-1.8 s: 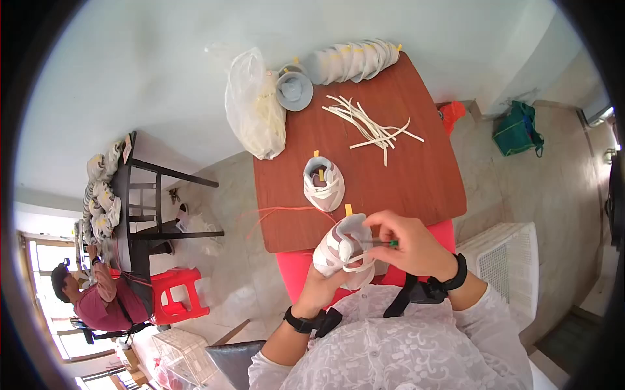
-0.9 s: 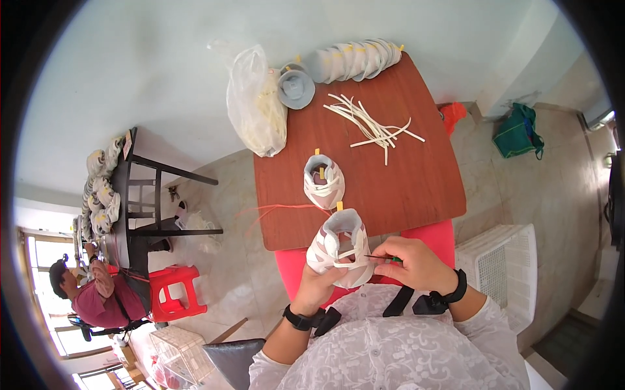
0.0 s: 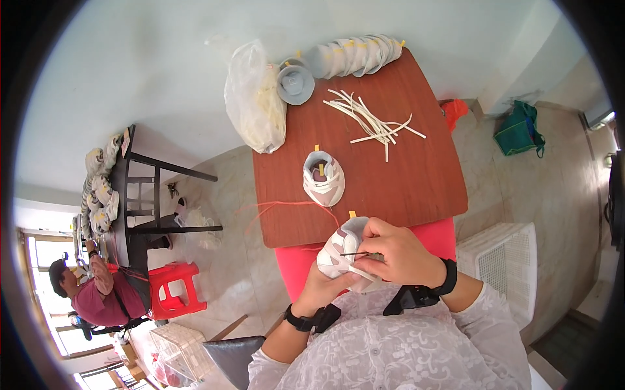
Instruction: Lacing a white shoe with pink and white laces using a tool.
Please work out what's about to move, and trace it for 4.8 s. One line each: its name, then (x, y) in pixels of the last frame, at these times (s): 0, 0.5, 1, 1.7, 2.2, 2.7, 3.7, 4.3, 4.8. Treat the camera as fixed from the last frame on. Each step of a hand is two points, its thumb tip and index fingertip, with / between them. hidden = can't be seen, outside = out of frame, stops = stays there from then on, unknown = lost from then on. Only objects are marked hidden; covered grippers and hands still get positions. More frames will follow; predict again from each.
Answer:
green-handled lacing tool: (363, 253) (358, 252) (387, 238) (387, 243) (369, 255) (361, 261) (363, 263) (360, 266) (356, 260)
white shoelace: (357, 271) (352, 270) (349, 260) (357, 255) (355, 265) (352, 268) (351, 268) (351, 269) (345, 266)
left hand: (358, 275)/(355, 247) (361, 275)/(355, 251) (345, 269)/(338, 242) (351, 268)/(343, 235) (362, 273)/(359, 241) (368, 277)/(362, 245) (367, 278)/(364, 245) (368, 288)/(368, 245) (363, 277)/(363, 245)
right hand: (360, 264)/(362, 257) (361, 262)/(365, 255) (373, 253)/(372, 237) (372, 262)/(371, 261) (367, 266)/(365, 259) (364, 270)/(366, 265) (364, 270)/(361, 263) (363, 274)/(364, 268) (358, 269)/(357, 261)

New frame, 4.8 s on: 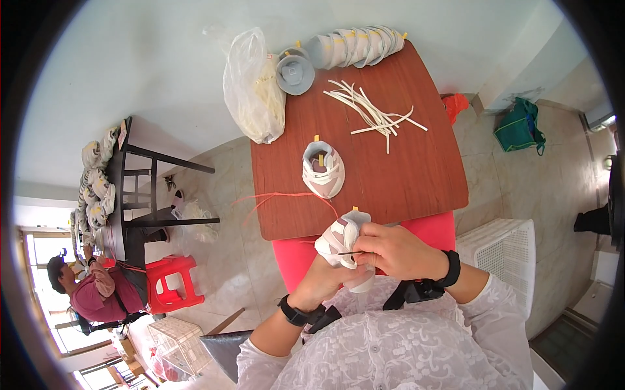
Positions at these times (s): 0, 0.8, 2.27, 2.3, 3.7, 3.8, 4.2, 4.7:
white and pink shoe upper: (343, 245) (324, 242) (341, 239) (341, 239) (322, 236) stops
green-handled lacing tool: (356, 253) (366, 249) (368, 246) (368, 246) (353, 252) stops
white shoelace: (346, 258) (328, 248) (340, 249) (340, 249) (325, 253) (325, 253) (336, 258) (345, 260)
left hand: (364, 270)/(363, 237) (340, 257)/(332, 230) (358, 256)/(352, 225) (358, 256)/(352, 225) (338, 251)/(321, 226) (338, 250)/(320, 225) (344, 249)/(327, 232) (345, 247)/(338, 239)
right hand: (359, 262)/(358, 253) (371, 252)/(368, 247) (367, 253)/(369, 247) (368, 254)/(370, 248) (367, 260)/(369, 257) (368, 260)/(371, 257) (369, 262)/(373, 259) (361, 262)/(359, 257)

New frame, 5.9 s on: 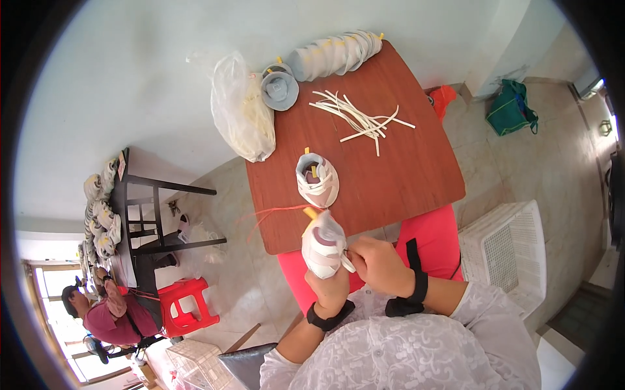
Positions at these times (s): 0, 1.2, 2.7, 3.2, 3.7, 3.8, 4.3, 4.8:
white and pink shoe upper: (323, 244) (327, 240) (328, 249) (342, 243) (346, 248) (351, 251) (352, 245) (353, 251)
green-handled lacing tool: (347, 253) hidden (352, 262) (354, 248) (359, 234) (364, 239) (364, 239) (370, 243)
white shoelace: (348, 264) (350, 255) (355, 280) (358, 267) (363, 254) (368, 258) (365, 255) (368, 264)
left hand: (342, 254)/(335, 248) (337, 253)/(334, 245) (352, 264)/(334, 238) (346, 257)/(340, 239) (360, 261)/(347, 237) (361, 265)/(349, 238) (367, 262)/(349, 236) (368, 271)/(359, 248)
right hand: (352, 257)/(352, 254) (347, 256)/(348, 259) (358, 248)/(347, 243) (365, 246)/(369, 236) (355, 249)/(358, 245) (364, 257)/(361, 253) (365, 250)/(370, 244) (371, 258)/(373, 250)

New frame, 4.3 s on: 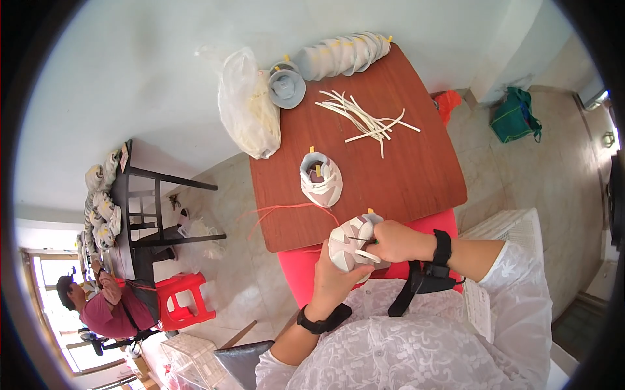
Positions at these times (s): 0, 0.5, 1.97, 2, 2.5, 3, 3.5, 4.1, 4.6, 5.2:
white and pink shoe upper: (353, 245) (355, 251) (340, 254) (340, 254) (352, 259) (365, 276) (348, 257) (354, 260) (351, 260) (345, 248)
green-handled lacing tool: (365, 240) (371, 244) (369, 250) (369, 248) (374, 257) (372, 253) (370, 249) (372, 256) (370, 245) (389, 245)
white shoelace: (366, 255) (368, 265) (354, 266) (354, 266) (364, 269) (368, 276) (357, 267) (362, 268) (360, 266) (352, 260)
left hand: (368, 263)/(351, 236) (368, 271)/(360, 248) (355, 273)/(349, 249) (356, 273)/(350, 250) (367, 279)/(364, 259) (376, 290)/(371, 260) (362, 275)/(356, 253) (371, 285)/(366, 255) (368, 280)/(361, 251) (363, 269)/(348, 241)
right hand: (366, 250)/(371, 245) (372, 258)/(374, 251) (369, 251)/(361, 249) (368, 250)/(360, 249) (377, 268)/(373, 268) (375, 249)/(372, 241) (372, 254)/(367, 251) (376, 269)/(374, 260) (374, 250)/(378, 243) (374, 249)/(376, 233)

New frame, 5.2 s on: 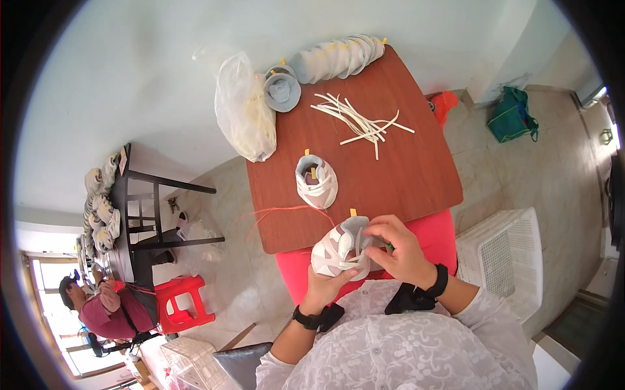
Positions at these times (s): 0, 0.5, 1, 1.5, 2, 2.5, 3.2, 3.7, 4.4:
green-handled lacing tool: (384, 246) (371, 264) (363, 259) (365, 259) (368, 265) (386, 247) (370, 244) (366, 248) hidden
left hand: (358, 270)/(343, 242) (351, 266)/(344, 247) (358, 269)/(352, 250) (354, 267)/(340, 244) (360, 272)/(351, 250) (352, 273)/(343, 249) (334, 260)/(336, 242) (338, 259)/(341, 244) (358, 270)/(354, 254)
right hand: (369, 251)/(370, 234) (365, 265)/(367, 254) (358, 265)/(361, 257) (362, 267)/(363, 260) (366, 272)/(366, 265) (372, 261)/(368, 245) (370, 252)/(368, 243) (356, 254)/(353, 244) (358, 249)/(356, 235)

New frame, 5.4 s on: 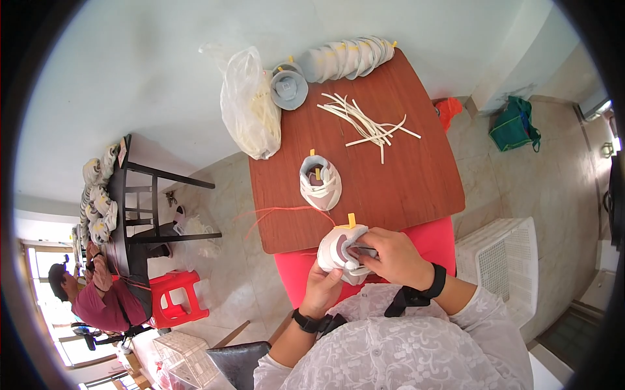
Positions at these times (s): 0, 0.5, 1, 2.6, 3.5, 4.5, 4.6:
white and pink shoe upper: (343, 253) (345, 254) (351, 251) (345, 259) (349, 270) (340, 260) (341, 259)
green-handled lacing tool: (365, 248) (367, 250) hidden (372, 259) (375, 269) (385, 267) (375, 269)
white shoelace: (355, 271) (357, 274) (360, 269) (353, 267) (362, 284) (349, 275) (351, 274)
left hand: (338, 271)/(337, 247) (338, 274)/(337, 249) (356, 274)/(350, 248) (351, 277)/(351, 246) (360, 291)/(364, 259) (344, 283)/(341, 251) (347, 282)/(343, 250)
right hand: (362, 257)/(357, 240) (363, 255)/(359, 244) (363, 252)/(360, 243) (372, 265)/(368, 257) (377, 283)/(376, 278) (364, 276)/(367, 261) (364, 270)/(366, 256)

